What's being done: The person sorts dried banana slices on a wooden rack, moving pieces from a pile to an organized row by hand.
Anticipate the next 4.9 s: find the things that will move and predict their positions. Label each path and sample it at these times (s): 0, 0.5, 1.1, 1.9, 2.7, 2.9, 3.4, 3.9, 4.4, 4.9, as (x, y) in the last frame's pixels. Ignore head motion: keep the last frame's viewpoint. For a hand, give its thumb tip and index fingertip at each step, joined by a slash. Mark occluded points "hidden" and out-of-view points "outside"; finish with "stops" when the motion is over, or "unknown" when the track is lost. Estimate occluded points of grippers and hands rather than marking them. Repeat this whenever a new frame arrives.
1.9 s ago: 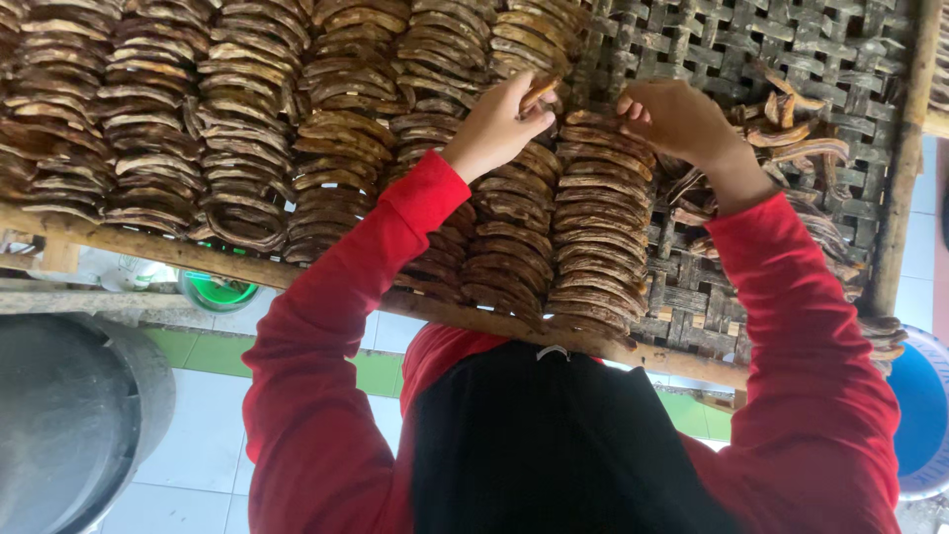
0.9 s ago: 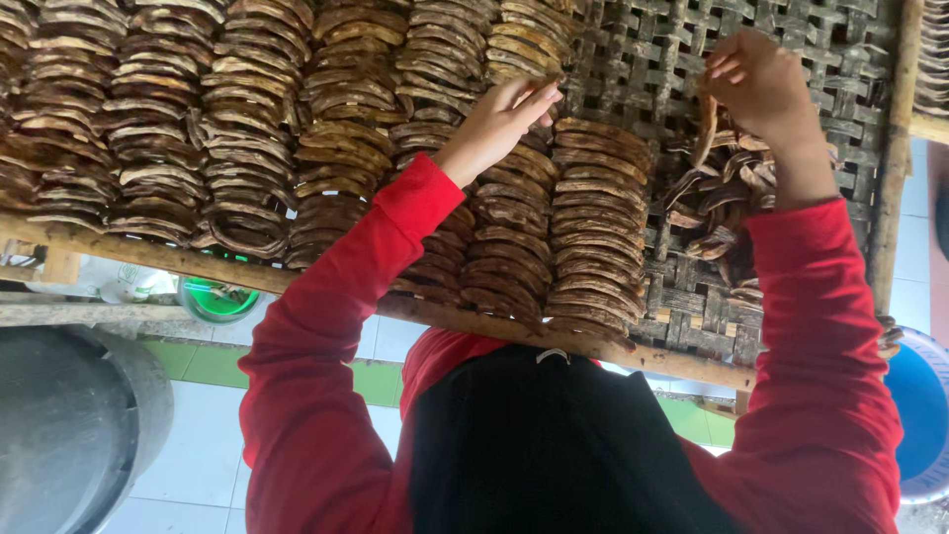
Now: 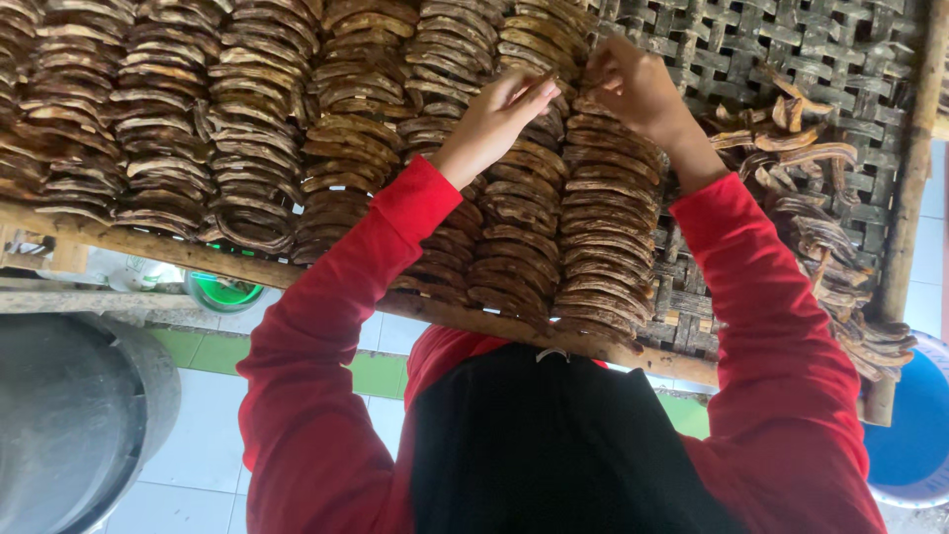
brown dried banana slice: (540, 83) (555, 102) (632, 72) (630, 99) (616, 111) stops
tan dried banana slice: (596, 101) (614, 119) (614, 119) (614, 119) (614, 119) (614, 119) (614, 119) (614, 119) (614, 119) hidden
golden dried banana slice: (786, 141) (786, 141) (786, 141) (786, 141) (845, 90) (792, 59) (605, 79) (593, 86) stops
golden dried banana slice: hidden hidden hidden hidden (786, 123) (786, 123) (786, 123) (772, 122) (755, 120) (617, 72)
left hand: (552, 89)/(555, 95) (577, 76)/(588, 65) (609, 60)/(607, 50) (605, 88)/(601, 84) (366, 257)/(361, 241) (375, 256)/(370, 247) (380, 258)/(377, 252) (376, 256)/(373, 250) stops
right hand: (595, 90)/(596, 67) (626, 64)/(629, 43) (673, 81)/(674, 68) (671, 107)/(669, 96) (889, 67)/(894, 67) (835, 30)/(832, 19) (657, 108)/(655, 98) (722, 81)/(717, 65) (763, 103)/(759, 101) (688, 72)/(683, 64)

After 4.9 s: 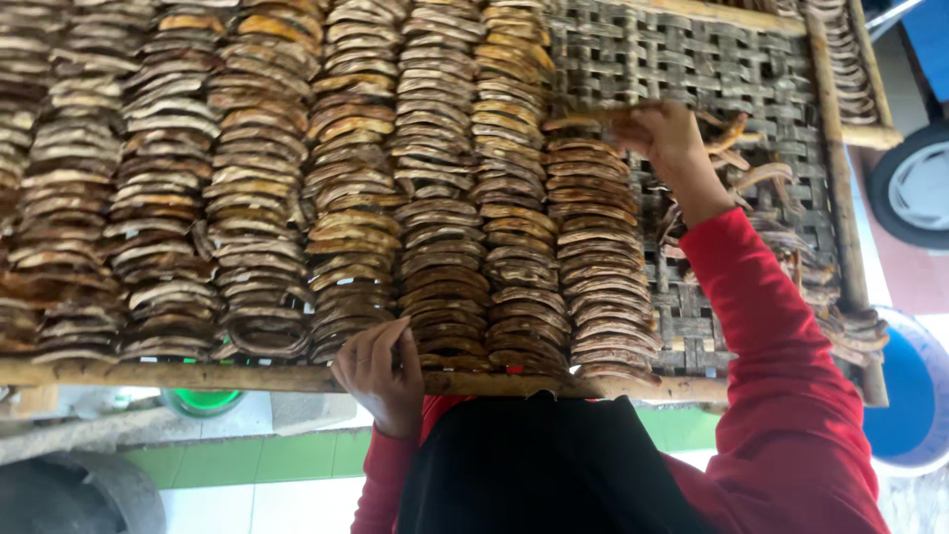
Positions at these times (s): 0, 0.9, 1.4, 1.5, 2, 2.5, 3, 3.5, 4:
orange-brown dried banana slice: (728, 136) (728, 136) (723, 139) (721, 137) (686, 121) (601, 128) (592, 116) stops
brown dried banana slice: hidden hidden hidden hidden hidden (742, 135) (742, 135) (713, 107) (585, 87)
right hand: (643, 109)/(635, 103) (655, 137)/(646, 124) (734, 150)/(722, 133) (727, 145)/(719, 129) (698, 95)/(693, 68) (637, 127)/(638, 118) (646, 112)/(651, 99) (708, 116)/(705, 94) (632, 85)/(631, 73)

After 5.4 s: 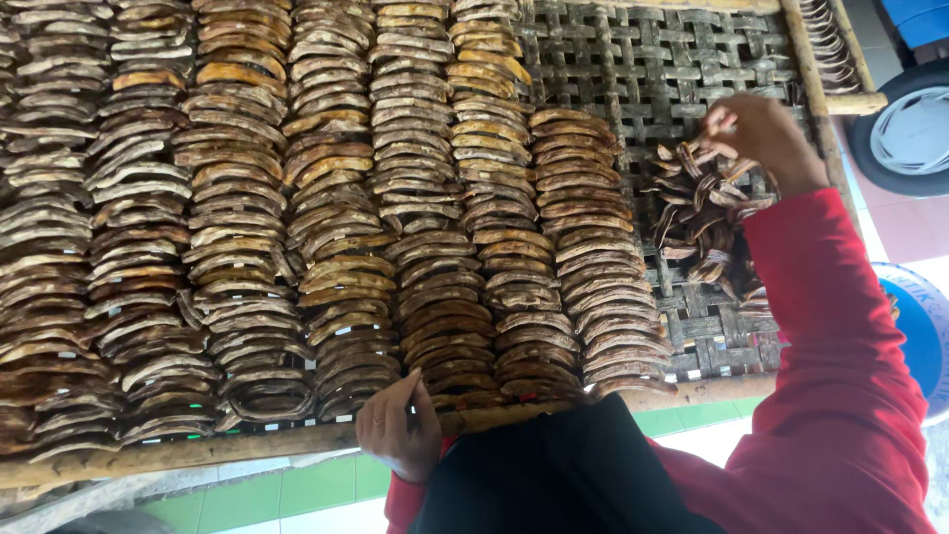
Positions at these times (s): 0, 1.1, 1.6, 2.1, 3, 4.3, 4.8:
brown dried banana slice: (709, 145) (556, 90) (569, 98) stops
curved dried banana slice: hidden (746, 147) (746, 147) (746, 147) (746, 144) (583, 84) (567, 92)
right hand: (705, 134)/(709, 115) (598, 86)/(587, 79) (608, 89)/(596, 83) (596, 93)/(588, 85) (767, 141)/(779, 125) (597, 72)/(598, 67) (603, 100)/(603, 89)

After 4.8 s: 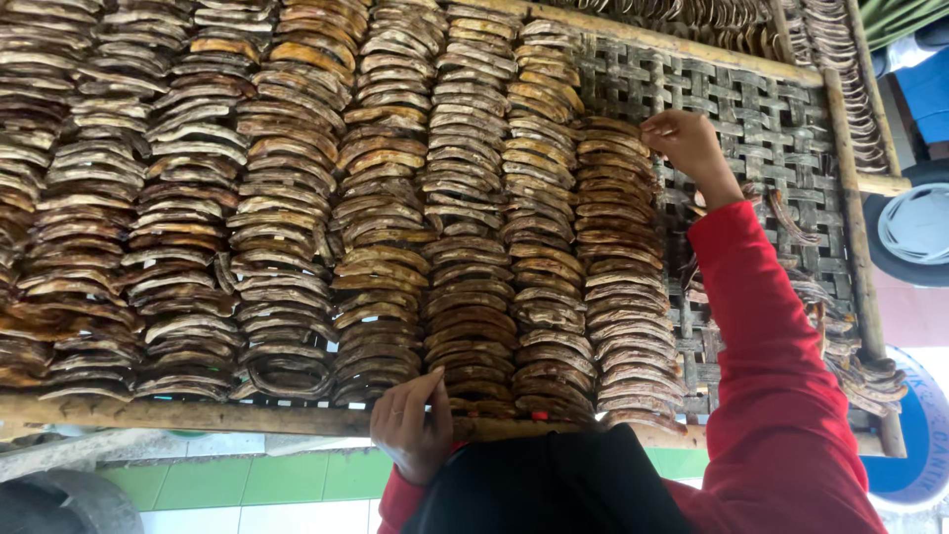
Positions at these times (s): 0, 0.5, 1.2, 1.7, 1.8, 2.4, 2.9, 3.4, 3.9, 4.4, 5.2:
curved tan dried banana slice: hidden hidden hidden hidden (714, 222) (762, 212) (741, 189) (635, 111) (621, 113) (648, 68) (631, 42)
left hand: (439, 375)/(438, 370) (439, 375)/(438, 372) (429, 384)/(416, 366) (443, 410)/(436, 382) (456, 428)/(461, 395) (720, 211)/(729, 211) (721, 163)/(722, 161) (610, 96)/(623, 83) (594, 99)/(605, 95) (626, 51)/(638, 45) (602, 31)/(605, 24)
right hand: (644, 138)/(646, 128) (654, 135)/(649, 127) (815, 214)/(821, 198) (749, 421)/(742, 394) (729, 424)/(720, 397) (749, 400)/(738, 380) (741, 396)/(728, 379) (744, 392)/(729, 374) stops

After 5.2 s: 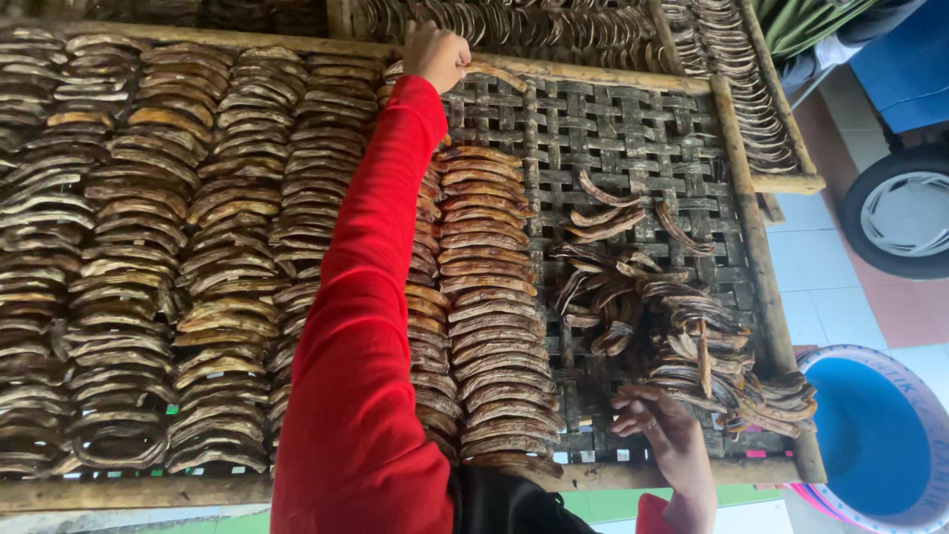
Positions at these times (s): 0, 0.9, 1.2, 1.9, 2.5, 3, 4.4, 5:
curved pale dried banana slice: (602, 194) (602, 194) (602, 194) (614, 205) (632, 156) (534, 210) (440, 87) (440, 87)
tan dried banana slice: (599, 217) (599, 217) (599, 217) (599, 217) (599, 217) hidden hidden (572, 201)
left hand: (467, 66)/(466, 58) (491, 90)/(502, 91) (494, 92)/(504, 90) (607, 197)/(612, 194) (617, 154)/(636, 152) (516, 219)/(514, 193) (221, 430)/(179, 431) (214, 431)/(172, 432)
right hand: (637, 409)/(625, 390) (636, 408)/(624, 390) (637, 407)/(625, 388) (639, 414)/(626, 394) (646, 412)/(642, 390) (535, 234)/(554, 196) (519, 83)/(521, 71) (589, 182)/(581, 177)

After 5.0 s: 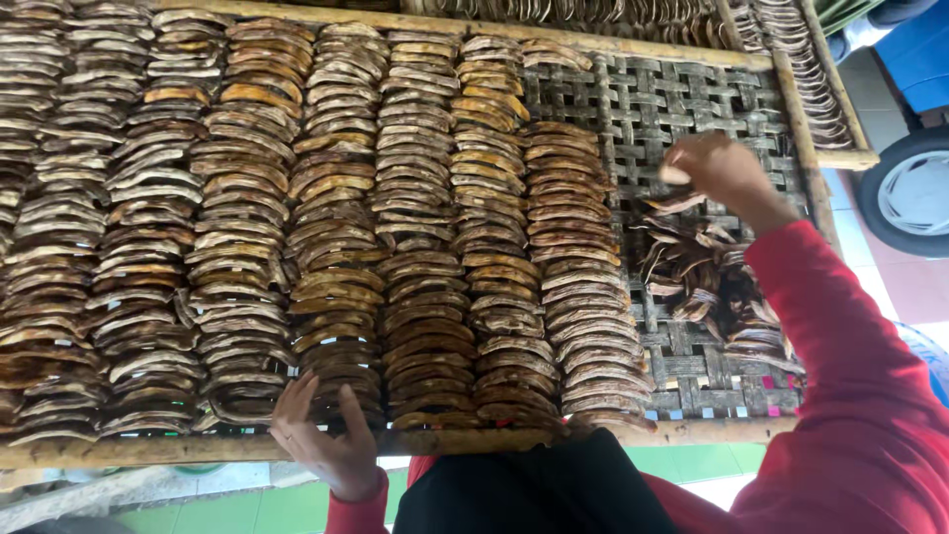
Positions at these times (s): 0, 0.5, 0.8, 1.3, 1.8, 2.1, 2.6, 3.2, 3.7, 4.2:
tan dried banana slice: (675, 174) (567, 79) (565, 71) (560, 69) (552, 62) (555, 70) stops
long dried banana slice: (754, 207) (754, 207) (754, 207) (754, 207) (754, 207) (745, 201) (730, 190) (712, 177) (618, 56) (581, 83)
left hand: (342, 383)/(311, 380) (343, 382)/(320, 380) (347, 380)/(326, 377) (345, 382)/(330, 378) (348, 381)/(334, 378) (350, 383)/(335, 379) (342, 384)/(328, 379) (339, 385)/(325, 384) (344, 388)/(331, 384) (347, 383)/(334, 380)
right hand: (674, 158)/(664, 154) (614, 64)/(610, 63) (600, 69)/(594, 65) (585, 80)/(602, 80) (568, 70)/(598, 56) (624, 91)/(620, 78) (664, 208)/(651, 189) (698, 160)/(686, 146) (678, 45)/(677, 41) (623, 77)/(617, 77)

